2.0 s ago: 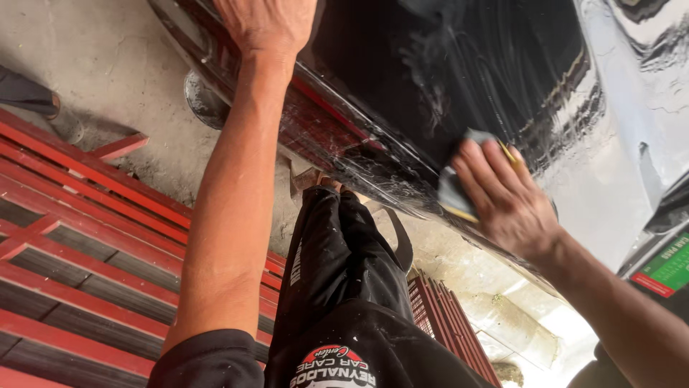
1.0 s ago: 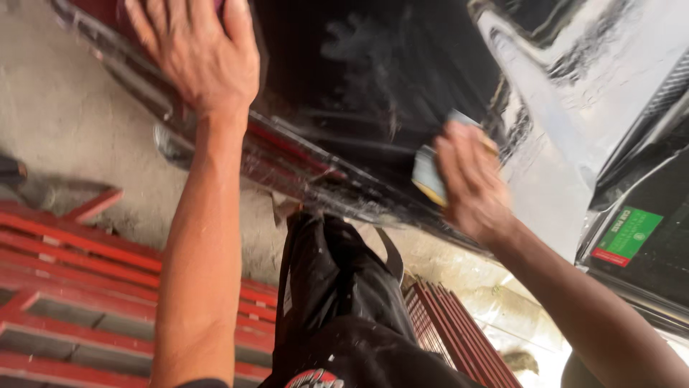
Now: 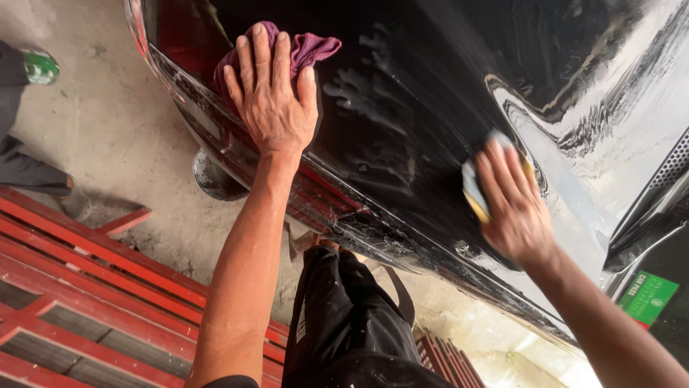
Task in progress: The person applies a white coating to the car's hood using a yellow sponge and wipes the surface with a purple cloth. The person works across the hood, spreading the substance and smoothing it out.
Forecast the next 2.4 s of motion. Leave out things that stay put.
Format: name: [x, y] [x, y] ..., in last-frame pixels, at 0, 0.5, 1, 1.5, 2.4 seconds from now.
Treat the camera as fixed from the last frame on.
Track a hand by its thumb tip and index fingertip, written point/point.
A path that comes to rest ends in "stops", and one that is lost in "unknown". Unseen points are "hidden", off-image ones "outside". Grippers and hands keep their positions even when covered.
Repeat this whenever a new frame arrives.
yellow sponge with gray sanding sheet: [494, 178] [437, 161] [329, 86] [617, 317] [514, 270]
purple cloth: [274, 63] [274, 59] [276, 62] [465, 152] [239, 86]
left hand: [308, 67]/[280, 34] [304, 68]/[276, 33] [277, 62]/[257, 19] [505, 207]/[507, 165] [233, 49]/[230, 32]
right hand: [477, 198]/[470, 143] [443, 194]/[437, 145] [343, 122]/[342, 73] [604, 324]/[602, 279] [485, 272]/[516, 250]

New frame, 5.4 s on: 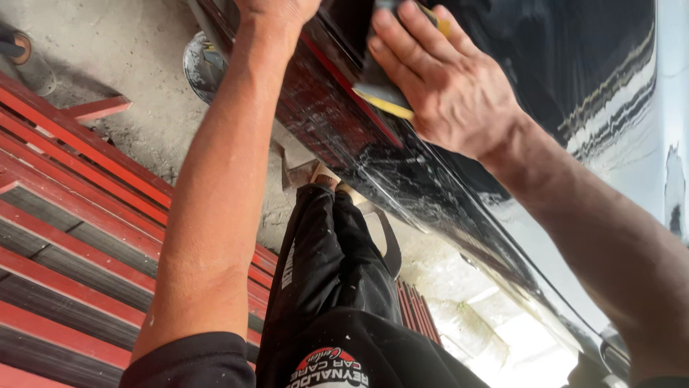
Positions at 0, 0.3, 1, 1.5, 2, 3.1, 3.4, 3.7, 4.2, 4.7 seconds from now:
yellow sponge with gray sanding sheet: [398, 63] [516, 219] [630, 148] [656, 183] outside outside outside outside outside outside
right hand: [427, 102]/[403, 68] [495, 211]/[487, 169] [598, 143]/[663, 95] [620, 170]/[673, 124] outside [662, 19]/outside outside outside [687, 6]/outside outside

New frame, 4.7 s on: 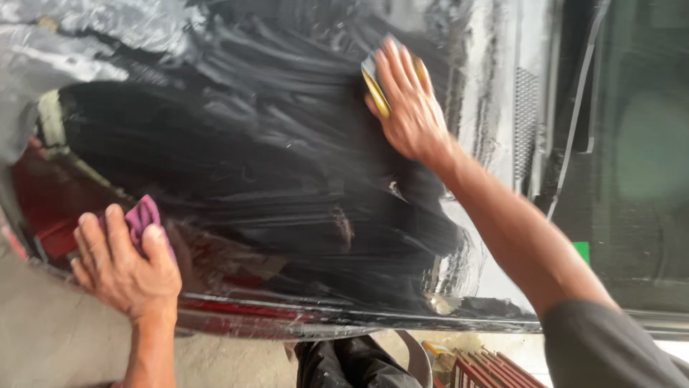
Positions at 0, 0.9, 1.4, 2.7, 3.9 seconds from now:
yellow sponge with gray sanding sheet: [390, 80] [482, 126] [488, 217] [429, 207] [480, 273]
purple cloth: [136, 231] [131, 234] [134, 235] [114, 230] [436, 223]
left hand: [153, 229]/[116, 215] [148, 226]/[106, 215] [146, 234]/[109, 218] [117, 234]/[101, 234] [483, 243]/[483, 207]
right hand: [374, 104]/[387, 61] [461, 137]/[488, 110] [468, 229]/[491, 195] [417, 230]/[441, 196] [464, 297]/[471, 257]

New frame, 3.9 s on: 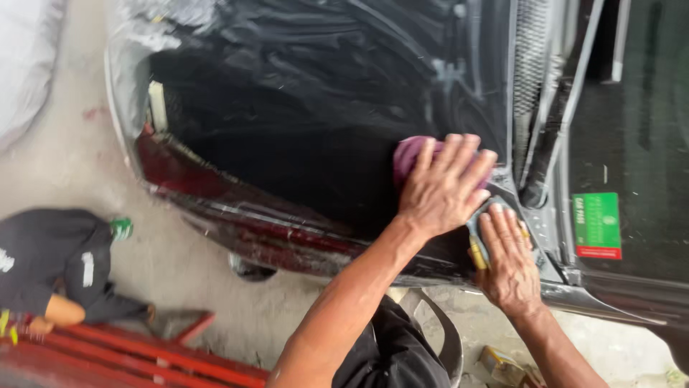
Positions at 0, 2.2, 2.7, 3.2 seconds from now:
purple cloth: [433, 167] hidden outside [389, 95]

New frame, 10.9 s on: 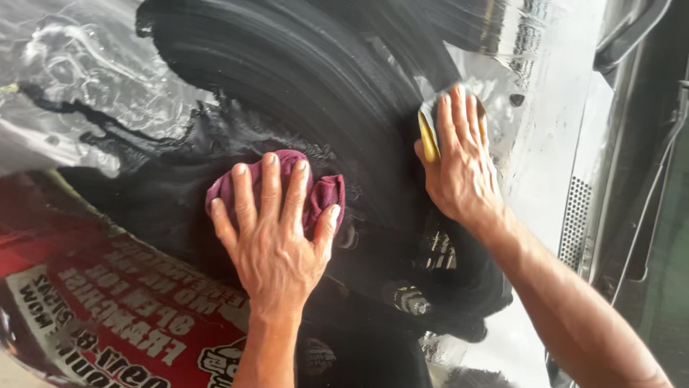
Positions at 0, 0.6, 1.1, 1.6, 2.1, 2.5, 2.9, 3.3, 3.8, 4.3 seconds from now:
yellow sponge with gray sanding sheet: [445, 127] [478, 94] [516, 158] [505, 166] [508, 172] [514, 154] [510, 162] [517, 183] [507, 219] [501, 294]
right hand: [420, 121]/[446, 72] [459, 122]/[488, 92] [492, 152]/[500, 122] [494, 162]/[495, 131] [499, 167]/[504, 138] [498, 146]/[500, 123] [498, 156]/[502, 126] [503, 181]/[512, 151] [493, 216]/[502, 173] [491, 288]/[514, 255]

